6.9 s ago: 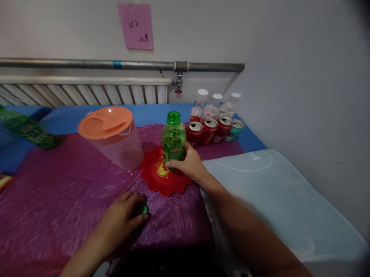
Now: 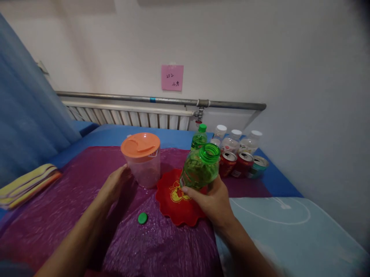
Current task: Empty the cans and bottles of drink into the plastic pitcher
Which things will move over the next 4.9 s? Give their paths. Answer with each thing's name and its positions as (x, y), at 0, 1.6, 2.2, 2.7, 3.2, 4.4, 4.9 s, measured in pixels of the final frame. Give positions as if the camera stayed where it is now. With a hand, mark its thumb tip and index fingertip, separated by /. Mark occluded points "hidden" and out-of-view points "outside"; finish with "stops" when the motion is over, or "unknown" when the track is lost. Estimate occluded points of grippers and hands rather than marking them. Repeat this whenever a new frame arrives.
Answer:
clear plastic pitcher with orange lid: (143, 159) (155, 152) (154, 132) (154, 137) (153, 142) (142, 139) (137, 138)
green plastic tea bottle: (200, 168) (159, 159) (141, 155) (135, 177) hidden (184, 168) (183, 168)
left hand: (132, 165)/(136, 166) (140, 160)/(144, 164) (131, 151)/(133, 152) unknown
right hand: (183, 185)/(193, 164) (165, 175)/(162, 153) (151, 174)/(150, 138) (140, 196)/(145, 142) unknown

